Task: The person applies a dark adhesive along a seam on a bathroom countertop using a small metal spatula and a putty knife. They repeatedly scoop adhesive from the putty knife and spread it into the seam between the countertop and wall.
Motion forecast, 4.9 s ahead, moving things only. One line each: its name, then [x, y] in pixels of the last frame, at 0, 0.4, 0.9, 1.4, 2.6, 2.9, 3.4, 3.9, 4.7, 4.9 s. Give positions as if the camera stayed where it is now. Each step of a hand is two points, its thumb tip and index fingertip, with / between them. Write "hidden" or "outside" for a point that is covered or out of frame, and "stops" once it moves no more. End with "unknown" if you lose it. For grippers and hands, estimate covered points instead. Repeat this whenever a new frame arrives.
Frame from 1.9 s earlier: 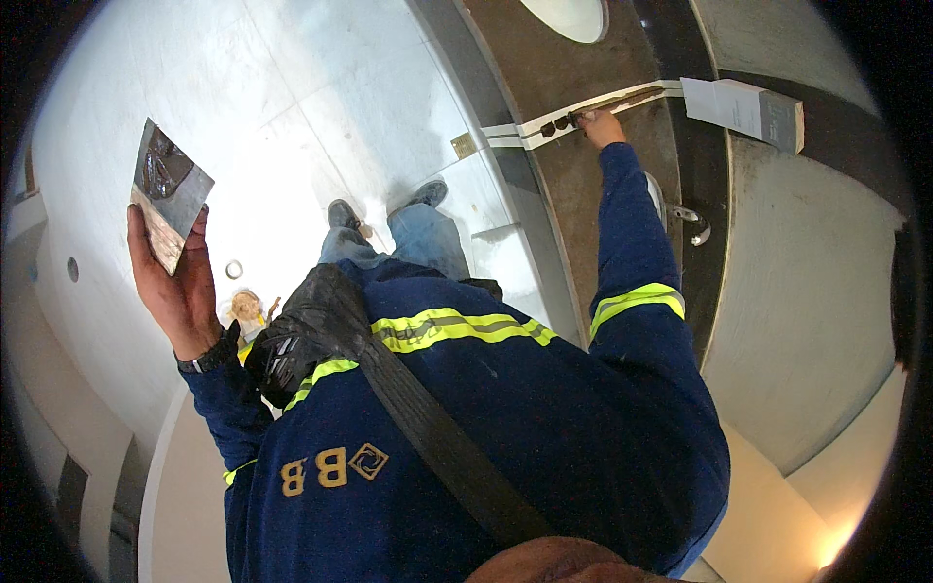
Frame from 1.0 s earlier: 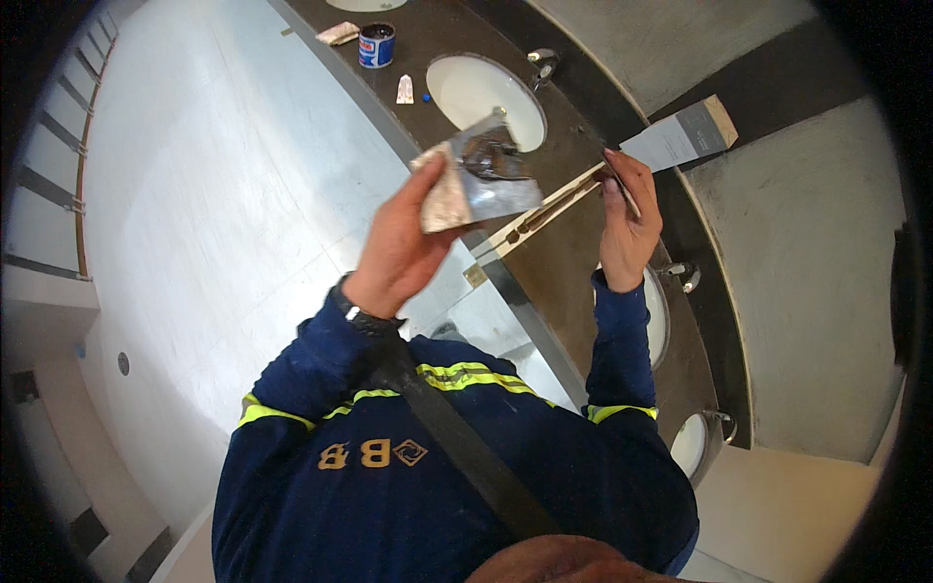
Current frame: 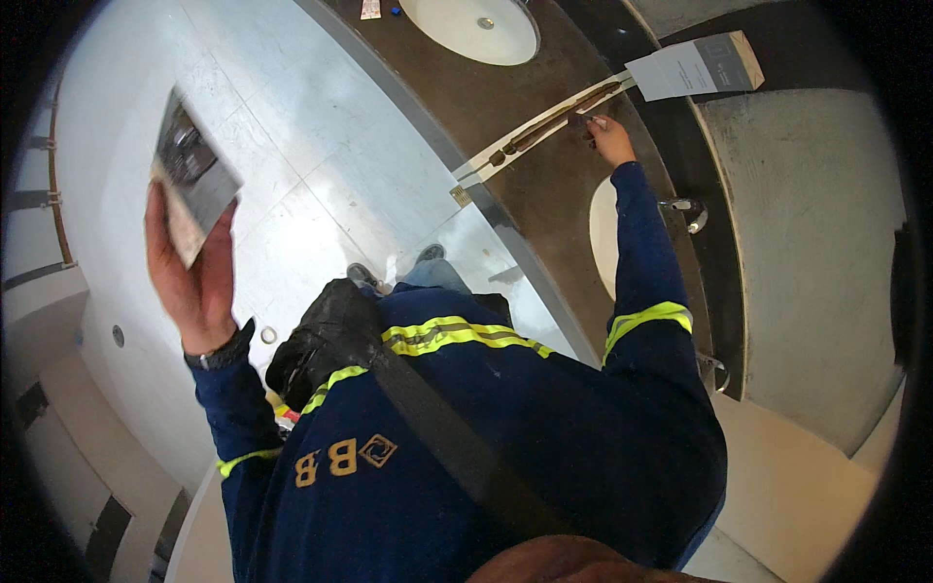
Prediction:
wide putty knife with wooden handle and dark adhesive: [192, 178] [168, 283] [192, 290] [188, 307] [178, 310] [176, 307] [177, 302] [183, 311] [192, 299] [191, 297]
small narrow metal spatula: [586, 121] [593, 105] [588, 107] [576, 112] [526, 140] [521, 145] [521, 151] [533, 169] [510, 172] [508, 167]
left hand: [155, 208]/[168, 166] [152, 305]/[163, 278] [178, 311]/[186, 283] [174, 329]/[183, 301] [165, 326]/[170, 303] [164, 325]/[165, 300] [164, 318]/[169, 293] [169, 333]/[171, 304] [175, 327]/[177, 292] [173, 324]/[178, 290]
right hand: [588, 120]/[589, 120] [590, 107]/[595, 104] [587, 107]/[594, 107] [570, 109]/[583, 110] [519, 140]/[530, 139] [514, 149]/[527, 144] [517, 150]/[529, 148] [544, 169]/[537, 170] [514, 185]/[514, 171] [512, 179]/[512, 163]

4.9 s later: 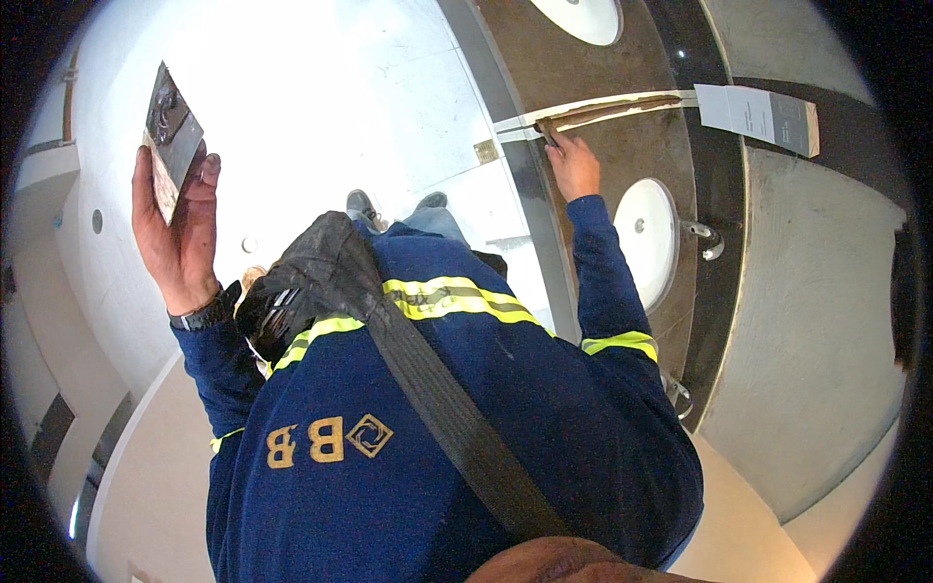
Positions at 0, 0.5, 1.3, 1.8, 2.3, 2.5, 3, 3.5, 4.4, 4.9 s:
wide putty knife with wooden handle and dark adhesive: [172, 141] [174, 133] [178, 118] [179, 123] [267, 136] [349, 218] [410, 208] [393, 246] [354, 249] [352, 254]
small narrow metal spatula: [550, 137] [567, 135] [559, 129] [485, 183] [422, 283] [397, 355] [411, 370] [392, 379] [390, 352] [371, 368]
left hand: [142, 168]/[161, 129] [143, 157]/[162, 120] [148, 134]/[168, 105] [139, 134]/[164, 104] [217, 112]/[258, 94] [312, 185]/[348, 179] [384, 195]/[418, 194] [355, 243]/[400, 238] [334, 240]/[362, 241] [333, 243]/[363, 246]
right hand: [550, 150]/[555, 136] [567, 142]/[570, 133] [563, 131]/[566, 126] [485, 194]/[487, 186] [421, 296]/[426, 282] [393, 360]/[401, 347] [403, 373]/[413, 362] [385, 391]/[404, 379] [384, 362]/[396, 352] [366, 362]/[378, 368]

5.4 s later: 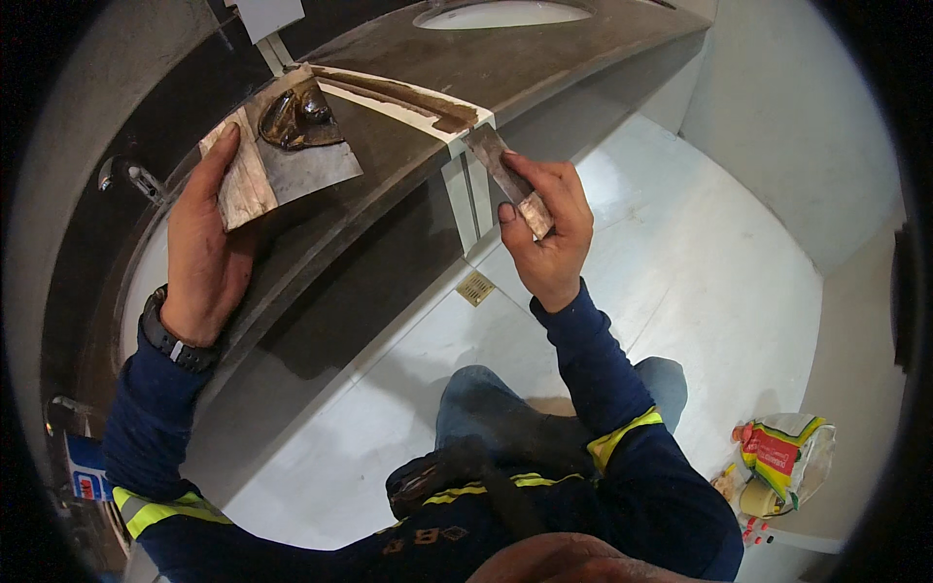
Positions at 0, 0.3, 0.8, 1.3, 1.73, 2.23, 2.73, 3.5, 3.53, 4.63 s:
wide putty knife with wooden handle and dark adhesive: [283, 149] [277, 149] [275, 150] [276, 147] [277, 142] [274, 144] [272, 144] [267, 151] [266, 151] [256, 149]
small narrow metal spatula: [509, 178] [505, 170] [476, 164] [525, 134] [420, 101] [456, 108] [470, 130] [473, 170] [476, 170] [459, 166]
left hand: [225, 138]/[262, 123] [223, 140]/[259, 126] [220, 143]/[254, 129] [220, 138]/[253, 124] [222, 137]/[253, 125] [218, 136]/[250, 123] [219, 137]/[248, 125] [217, 145]/[246, 132] [217, 145]/[247, 132] [203, 147]/[232, 129]
right hand: [506, 210]/[512, 158] [503, 199]/[504, 154] [471, 200]/[476, 157] [513, 153]/[508, 114] [424, 86]/[443, 84] [455, 118]/[451, 103] [472, 136]/[467, 112] [477, 185]/[472, 152] [479, 186]/[475, 151] [456, 188]/[458, 149]

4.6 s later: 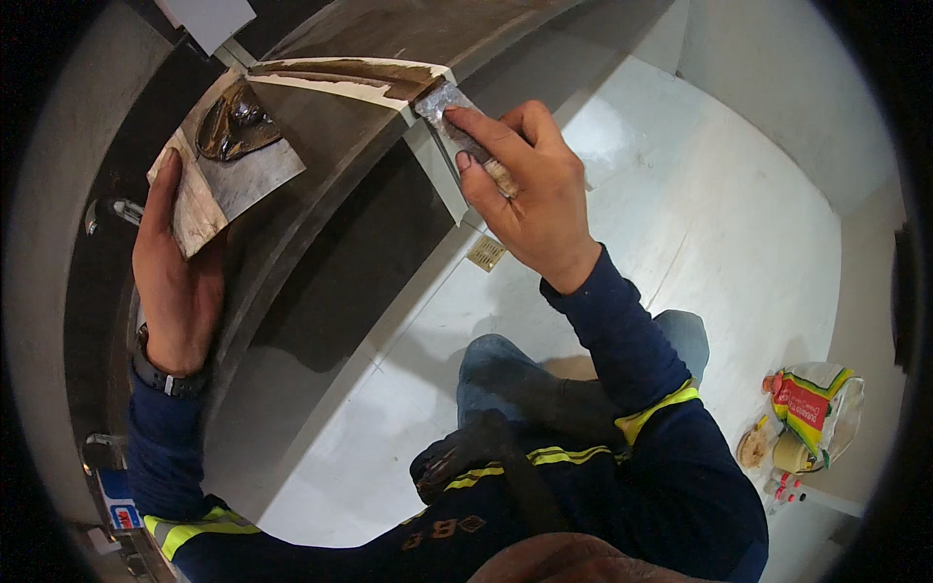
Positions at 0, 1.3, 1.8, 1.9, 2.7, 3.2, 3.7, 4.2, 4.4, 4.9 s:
wide putty knife with wooden handle and dark adhesive: [223, 162] [221, 162] [254, 173] [259, 173] [236, 172] [180, 171] [181, 173] [165, 179] [177, 177] [196, 179]
small narrow metal spatula: [464, 137] [470, 157] [467, 122] [454, 95] [530, 139] [453, 129] [423, 120] [422, 118] [453, 133] [505, 141]
left hand: [162, 176]/[192, 147] [166, 182]/[184, 148] [182, 170]/[230, 144] [186, 166]/[236, 140] [166, 180]/[199, 142] [172, 213]/[154, 159] [147, 199]/[150, 160] [155, 200]/[146, 156] [138, 201]/[144, 158] [145, 199]/[152, 156]
right hand: [464, 164]/[460, 117] [467, 180]/[463, 137] [508, 158]/[470, 119] [506, 129]/[450, 93] [554, 146]/[523, 108] [496, 103]/[492, 90] [479, 89]/[478, 79] [512, 90]/[520, 78] [493, 114]/[501, 107] [523, 144]/[527, 125]

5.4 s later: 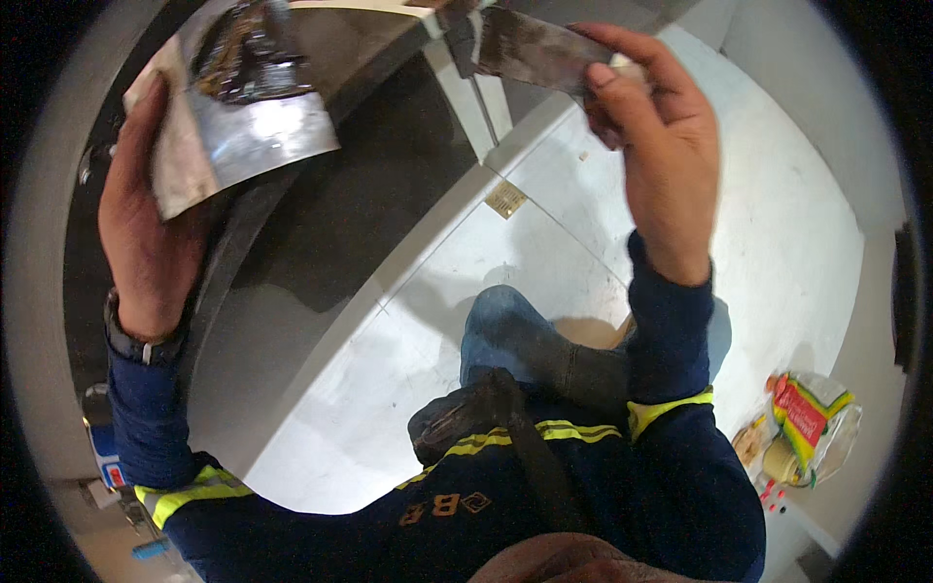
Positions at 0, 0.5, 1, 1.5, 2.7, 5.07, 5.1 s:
wide putty knife with wooden handle and dark adhesive: [230, 105] [251, 99] [245, 100] [247, 107] [235, 106] [230, 121] [230, 121]
small narrow metal spatula: [557, 55] [425, 14] [533, 81] [546, 85] [543, 65] [519, 168] [518, 169]
left hand: [142, 127]/[162, 78] [172, 103]/[218, 57] [157, 120]/[188, 68] [188, 147]/[182, 75] [199, 163]/[165, 83] unknown
right hand: [597, 67]/[582, 28] [427, 18]/outside [540, 81]/[548, 65] [543, 88]/[553, 75] [566, 70]/[555, 49] [520, 195]/[522, 156] [519, 198]/[523, 159]

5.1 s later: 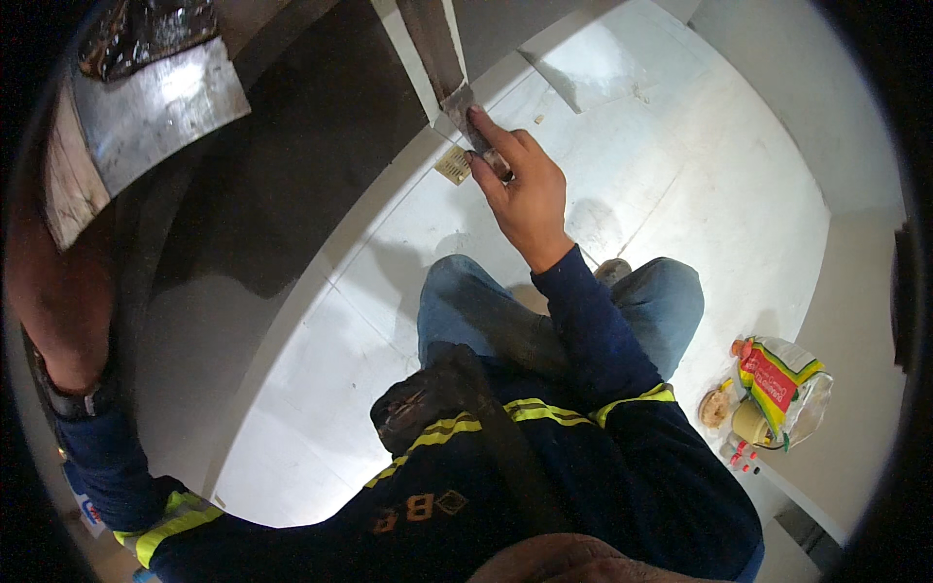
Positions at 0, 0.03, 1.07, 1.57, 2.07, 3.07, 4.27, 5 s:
wide putty knife with wooden handle and dark adhesive: [139, 104] [139, 104] hidden hidden [179, 107] hidden [106, 116] [81, 167]
small narrow metal spatula: [477, 131] [476, 133] [494, 114] [477, 96] [473, 47] outside [506, 118] [487, 97]
right hand: [477, 161]/[480, 118] [477, 164]/[482, 121] [517, 90]/[499, 111] [491, 51]/[479, 85] [488, 7]/[475, 35] unknown

